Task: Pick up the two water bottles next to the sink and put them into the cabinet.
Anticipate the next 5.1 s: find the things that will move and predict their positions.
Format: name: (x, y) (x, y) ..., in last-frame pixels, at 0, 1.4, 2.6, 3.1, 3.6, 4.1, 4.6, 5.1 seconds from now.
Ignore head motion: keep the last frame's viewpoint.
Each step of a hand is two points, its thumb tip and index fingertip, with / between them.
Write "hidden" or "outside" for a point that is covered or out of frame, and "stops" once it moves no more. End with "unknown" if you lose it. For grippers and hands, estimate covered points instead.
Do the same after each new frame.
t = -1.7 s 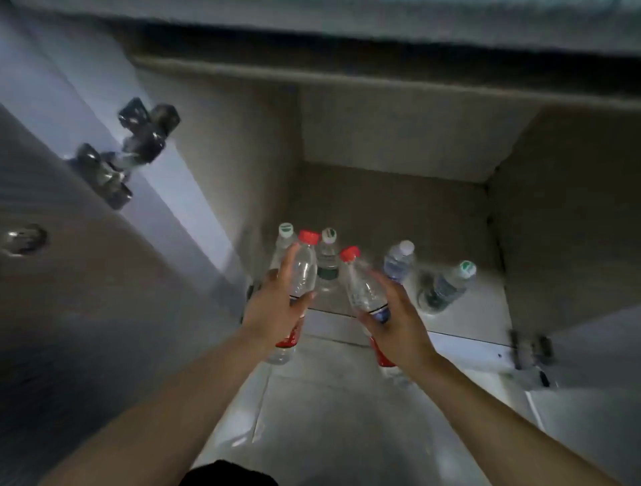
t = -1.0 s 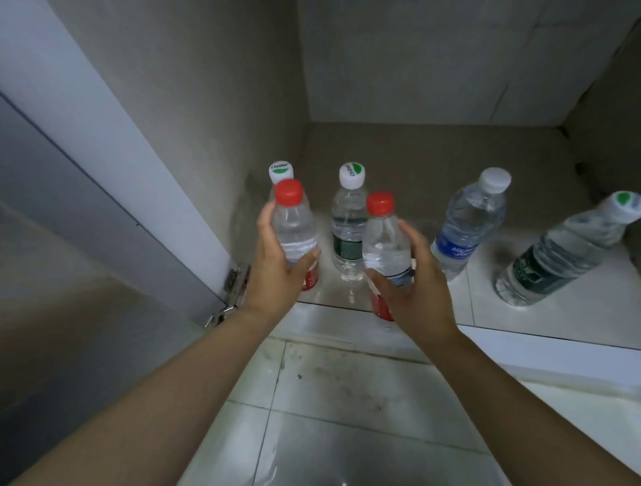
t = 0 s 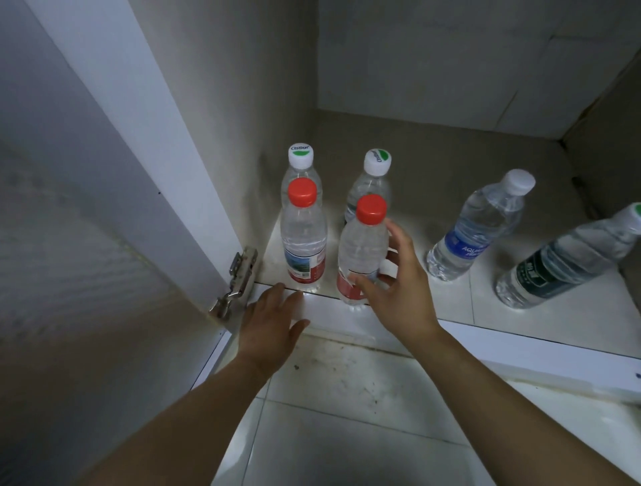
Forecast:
red-capped water bottle: (362, 251) (365, 251) (363, 251) (363, 251) (363, 251) (367, 251) (373, 254) (386, 270)
blue-label water bottle: (477, 227) (476, 232) (432, 233) (425, 221) (423, 220) (422, 219) (426, 221) (432, 222)
green-label water bottle: (367, 195) (367, 195) (384, 210) (381, 202) (391, 202) stops
left hand: (306, 319)/(298, 294) (387, 222)/(382, 193) (375, 171)/(374, 154) (367, 166)/(369, 145) (386, 170)/(372, 133) (384, 214)/(381, 182) (392, 214)/(384, 184) (452, 209)/(436, 177)
right hand: (347, 274)/(377, 219) (497, 195)/(507, 169) (446, 191)/(443, 171) (445, 174)/(437, 155) (438, 183)/(435, 157) (438, 180)/(436, 160) (443, 187)/(442, 160) (596, 232)/(600, 198)

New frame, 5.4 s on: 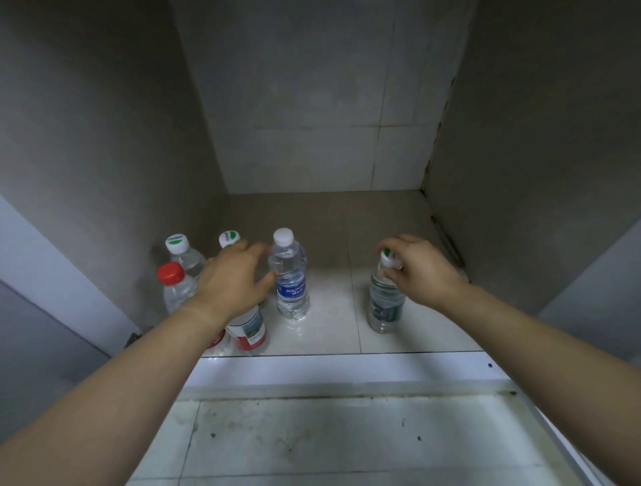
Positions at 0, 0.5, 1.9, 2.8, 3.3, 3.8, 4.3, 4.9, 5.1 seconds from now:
red-capped water bottle: (245, 321) (237, 312) (236, 308) (236, 308) (237, 309) (240, 306) stops
blue-label water bottle: (289, 276) (289, 276) (285, 260) (279, 255) stops
green-label water bottle: (387, 294) (327, 304) (282, 302) (282, 302) (285, 307) (289, 303) stops
left hand: (276, 270)/(271, 250) (234, 288)/(233, 258) (237, 248)/(235, 227) (231, 255)/(229, 245) (234, 286)/(238, 257) (237, 283)/(238, 249) (183, 288)/(178, 262) (171, 287)/(172, 260) (180, 287)/(171, 247)
right hand: (382, 268)/(377, 247) (324, 278)/(317, 254) (277, 250)/(274, 232) (274, 234)/(276, 224) (275, 288)/(268, 262) (277, 282)/(271, 259) (220, 280)/(220, 250) (216, 285)/(216, 260) (209, 273)/(218, 244)

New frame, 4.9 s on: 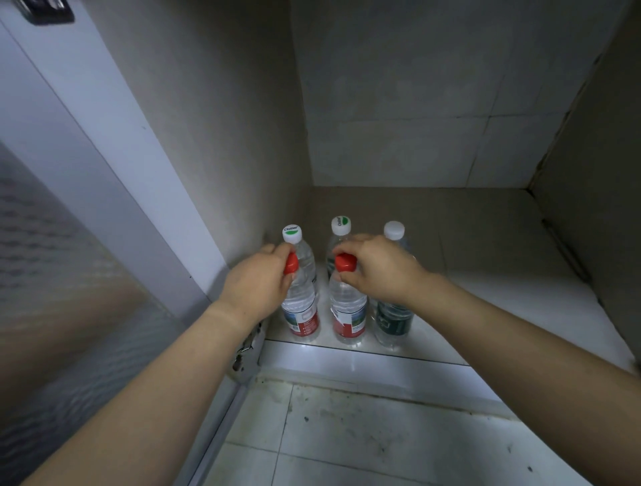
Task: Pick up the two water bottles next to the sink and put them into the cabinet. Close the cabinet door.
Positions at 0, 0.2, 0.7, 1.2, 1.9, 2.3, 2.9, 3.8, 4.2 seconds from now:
white-edged cabinet door: (80, 291) (80, 291) (80, 291) (80, 291) (80, 291) (80, 291) (80, 291) outside (254, 402)
left hand: (292, 277)/(291, 250) (303, 277)/(294, 238) (269, 304)/(232, 248) unknown
right hand: (336, 278)/(333, 254) (338, 267)/(341, 238) (446, 338)/(448, 265) unknown

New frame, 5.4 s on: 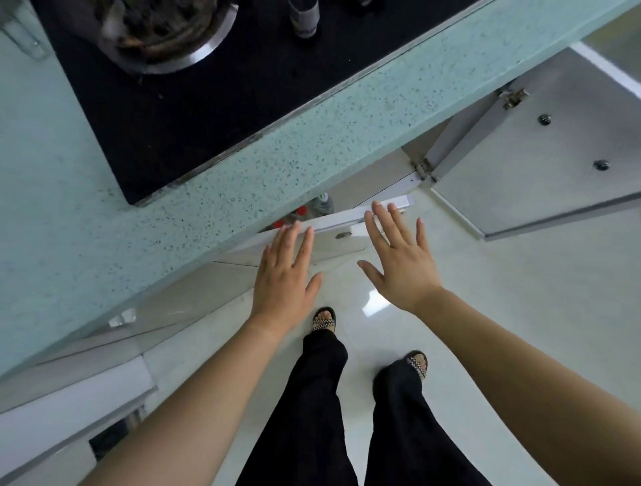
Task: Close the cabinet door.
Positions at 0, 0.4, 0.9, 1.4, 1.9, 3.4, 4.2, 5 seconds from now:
white-edged cabinet door: (325, 236) (323, 232) (284, 231) stops
white-edged cabinet door: (546, 150) (546, 150) (546, 150) (546, 150) (546, 150) (579, 136) (539, 150) (486, 122)
left hand: (318, 273)/(305, 230) (346, 255)/(322, 211) outside/(607, 233) outside outside outside (578, 197)/(562, 192) (456, 138)/(445, 142)
right hand: (361, 259)/(370, 212) (375, 248)/(377, 200) outside outside outside outside (608, 129)/(566, 130) (521, 138)/(494, 111)

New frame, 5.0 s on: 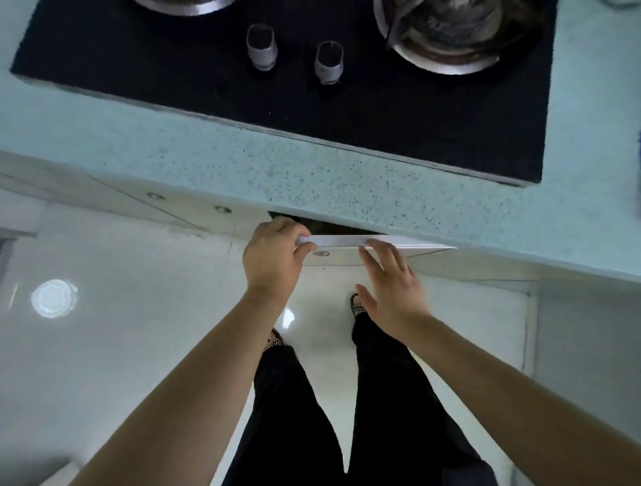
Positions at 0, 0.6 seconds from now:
white-edged cabinet door: (356, 251) (335, 328)
left hand: (312, 241)/(304, 237) (297, 324)/(280, 281)
right hand: (358, 285)/(363, 248) (342, 367)/(369, 323)

